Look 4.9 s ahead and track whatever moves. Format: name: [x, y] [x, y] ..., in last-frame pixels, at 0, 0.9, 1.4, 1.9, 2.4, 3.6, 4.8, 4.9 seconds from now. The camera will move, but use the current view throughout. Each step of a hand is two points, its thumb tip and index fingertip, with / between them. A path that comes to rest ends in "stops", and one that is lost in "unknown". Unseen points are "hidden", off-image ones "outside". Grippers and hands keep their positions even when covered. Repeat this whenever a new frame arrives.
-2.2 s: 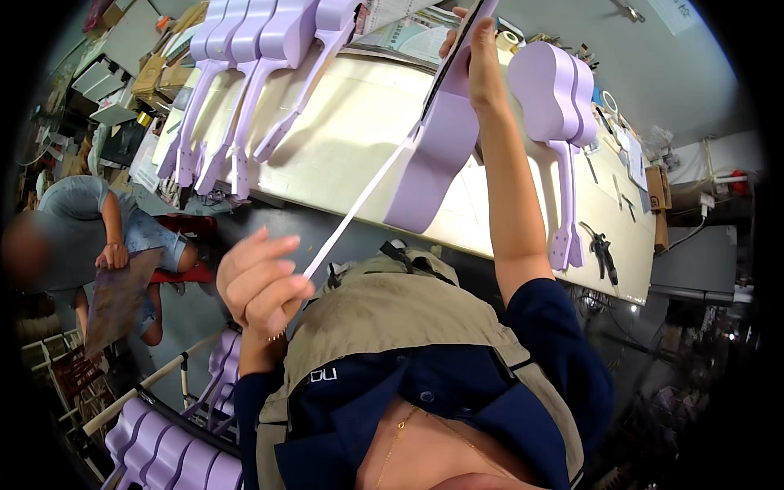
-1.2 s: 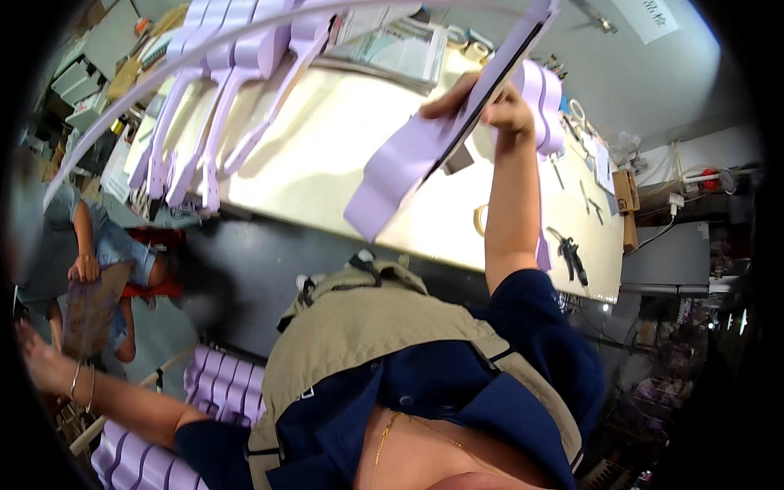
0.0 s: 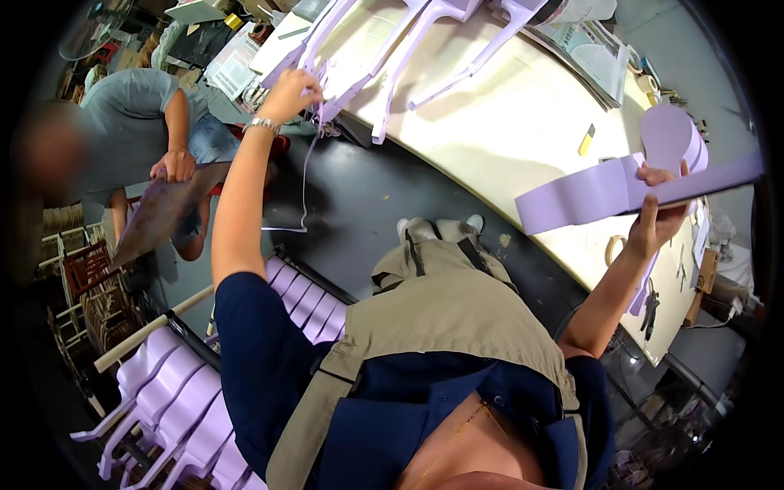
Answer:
lavender ukulele: [625, 186] [567, 247] [562, 221] [567, 222] [566, 219] [575, 217] stops
yellow-handled blade: [587, 140] [587, 140] [587, 140] [600, 146] [606, 213] [593, 189] [588, 176] [588, 176]
left hand: [316, 99]/[316, 97] [529, 175]/[524, 156] [567, 174]/[563, 190] [562, 165]/[568, 189] [576, 170]/[567, 184] [577, 163]/[575, 178] [567, 155]/[576, 177] [568, 155]/[576, 178]
right hand: [647, 191]/[679, 162] [576, 218]/[576, 197] [580, 175]/[574, 178] [593, 135]/[593, 138] [590, 210]/[591, 208] [591, 195]/[592, 191] [593, 186]/[596, 189] [593, 186]/[596, 189]

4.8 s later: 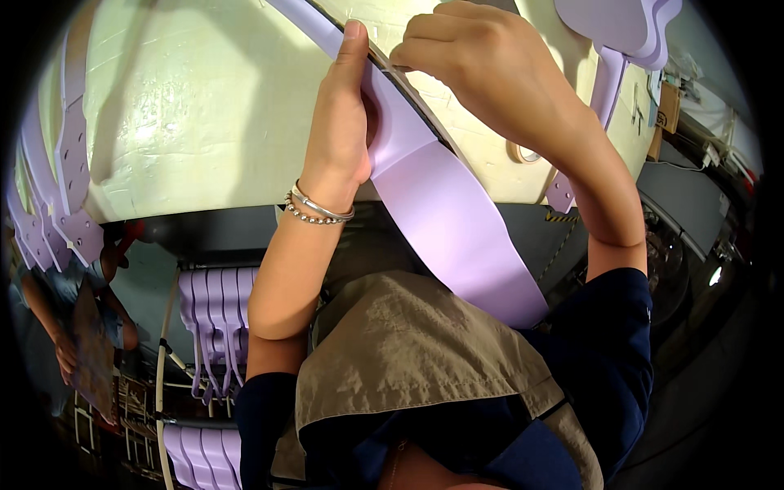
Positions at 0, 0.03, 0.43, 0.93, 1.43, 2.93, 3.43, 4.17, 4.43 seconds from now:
lavender ukulele: [410, 159] [410, 159] [412, 156] [408, 157] [407, 158] [406, 159] [409, 155] [426, 171] [429, 172]
yellow-handled blade: [399, 67] [400, 67] [399, 61] [408, 75] [418, 90] [449, 133] [498, 121] [498, 60] outside
left hand: [341, 28]/[390, 59] [342, 28]/[391, 59] [342, 28]/[396, 64] [343, 24]/[391, 59] [345, 25]/[388, 63] [340, 29]/[380, 69] [346, 32]/[380, 68] [434, 131]/[386, 80] [437, 139]/[395, 82]
right hand: [432, 75]/[442, 79] [431, 74]/[442, 79] [432, 63]/[438, 61] [439, 72]/[438, 75] [440, 83]/[447, 84] [481, 135]/[470, 127] [466, 144]/[456, 125] [482, 35]/[468, 11] outside

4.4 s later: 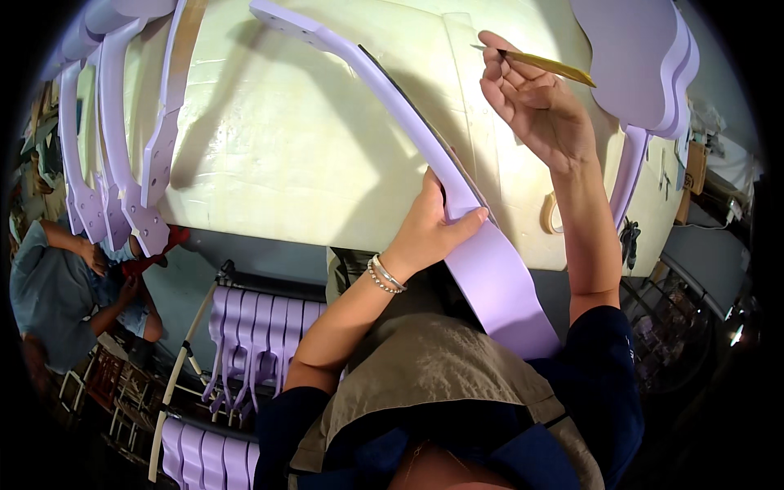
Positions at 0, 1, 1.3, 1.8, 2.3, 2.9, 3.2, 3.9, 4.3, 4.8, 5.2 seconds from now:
lavender ukulele: [473, 238] [473, 237] [472, 237] [469, 237] [467, 232] [463, 230] stops
yellow-handled blade: [537, 61] [410, 24] [426, 33] [456, 75] [488, 127] [504, 165] [523, 202] [537, 158] hidden hidden hidden
dark sanding block with blue edge: [534, 108] [534, 108] [534, 108] [534, 108] [534, 108] [534, 108] [534, 108] [534, 108] [530, 107] [518, 211] [518, 213]
left hand: [482, 211]/[453, 158] [458, 188]/[456, 163] [458, 188]/[462, 166] [445, 181]/[457, 167] [433, 173]/[461, 174] [425, 169]/[461, 171] [425, 167]/[444, 151] [435, 170]/[439, 146] [475, 201]/[446, 150] [429, 163]/[445, 149] [429, 163]/[445, 148]
right hand: [529, 74]/[483, 41] [380, 46]/[369, 39] [392, 60]/[382, 51] [421, 94]/[408, 83] [452, 130]/[440, 127] [481, 174]/[471, 166] [497, 208]/[490, 199] [511, 172]/[505, 166] [519, 96]/[549, 60] [507, 226]/[508, 176] [500, 222]/[506, 180]

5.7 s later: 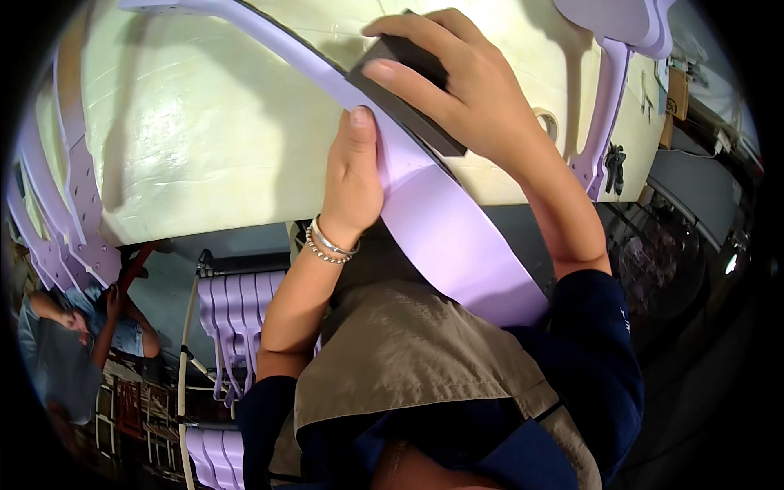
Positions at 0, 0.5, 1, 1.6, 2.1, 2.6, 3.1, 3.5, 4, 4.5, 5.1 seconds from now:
lavender ukulele: [412, 174] [417, 179] [415, 179] [414, 179] [575, 90] [372, 28] [320, 46] [317, 53] [312, 54] [307, 57] [321, 53]
yellow-handled blade: hidden hidden hidden hidden hidden outside outside outside outside [549, 71] [474, 24]
dark sanding block with blue edge: [408, 93] [344, 50] [345, 40] outside outside [506, 9] stops
left hand: [354, 110]/[382, 90] [365, 118]/[381, 92] [364, 115]/[390, 95] [412, 120]/[397, 96] [667, 166]/[673, 151] [445, 80]/[450, 80] [413, 123]/[398, 93] [411, 130]/[398, 92] [407, 142]/[400, 110] [443, 202]/[416, 146] [448, 203]/[421, 146]
right hand: [395, 81]/[391, 44] [281, 11]/outside [320, 24]/[332, 4] outside [661, 314]/[740, 296] [460, 175]/[467, 143] [423, 102]/[410, 74] outside outside [472, 62]/[470, 48] [401, 34]/[402, 20]

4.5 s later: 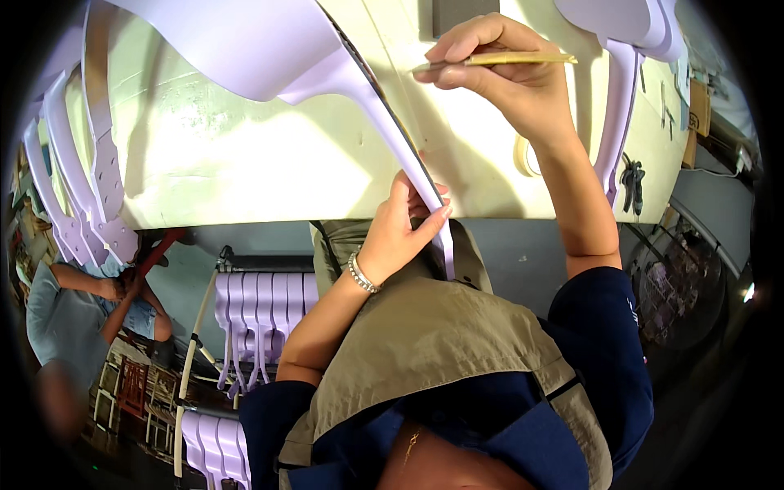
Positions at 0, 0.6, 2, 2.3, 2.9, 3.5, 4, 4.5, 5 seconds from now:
lavender ukulele: [316, 67] [330, 63] [328, 57] [316, 55] [326, 62] [345, 80] [330, 73] [295, 66] [305, 80]
yellow-handled blade: [496, 60] [418, 25] [452, 113] [461, 157] [471, 160] [488, 223] [507, 217] [448, 125] [450, 203]
left hand: [443, 211]/[419, 155] [447, 213]/[424, 156] [446, 212]/[424, 157] [445, 211]/[424, 160] [453, 219]/[416, 153] [449, 214]/[409, 145] [445, 214]/[409, 144] [335, 122]/[367, 111] [362, 64]/[370, 76]
right hand: [449, 67]/[445, 52] [379, 44]/[378, 30] [422, 107]/[416, 99] [440, 148]/[439, 137] [440, 150]/[435, 136] [465, 211]/[463, 202] [484, 193]/[479, 184] [412, 109]/[442, 87] [418, 234]/[427, 160]

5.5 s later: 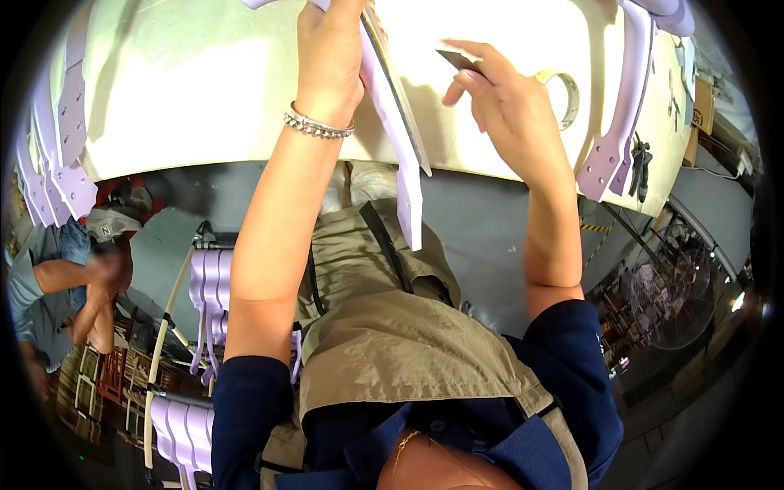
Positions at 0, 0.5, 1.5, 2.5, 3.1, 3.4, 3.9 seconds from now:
lavender ukulele: [337, 5] [364, 29] [366, 36] [367, 28] [287, 0] outside outside
yellow-handled blade: [466, 64] [399, 62] [402, 88] [397, 73] [409, 123] [440, 126] [471, 40]
left hand: outside/[366, 5] outside/[370, 14] outside/[368, 12] outside/[366, 11] outside/[363, 9] outside [400, 158]/[377, 121]
right hand: [465, 83]/[444, 52] [423, 63]/[410, 55] [428, 90]/[431, 87] [431, 86]/[422, 78] [434, 118]/[421, 102] [404, 136]/[400, 102] outside

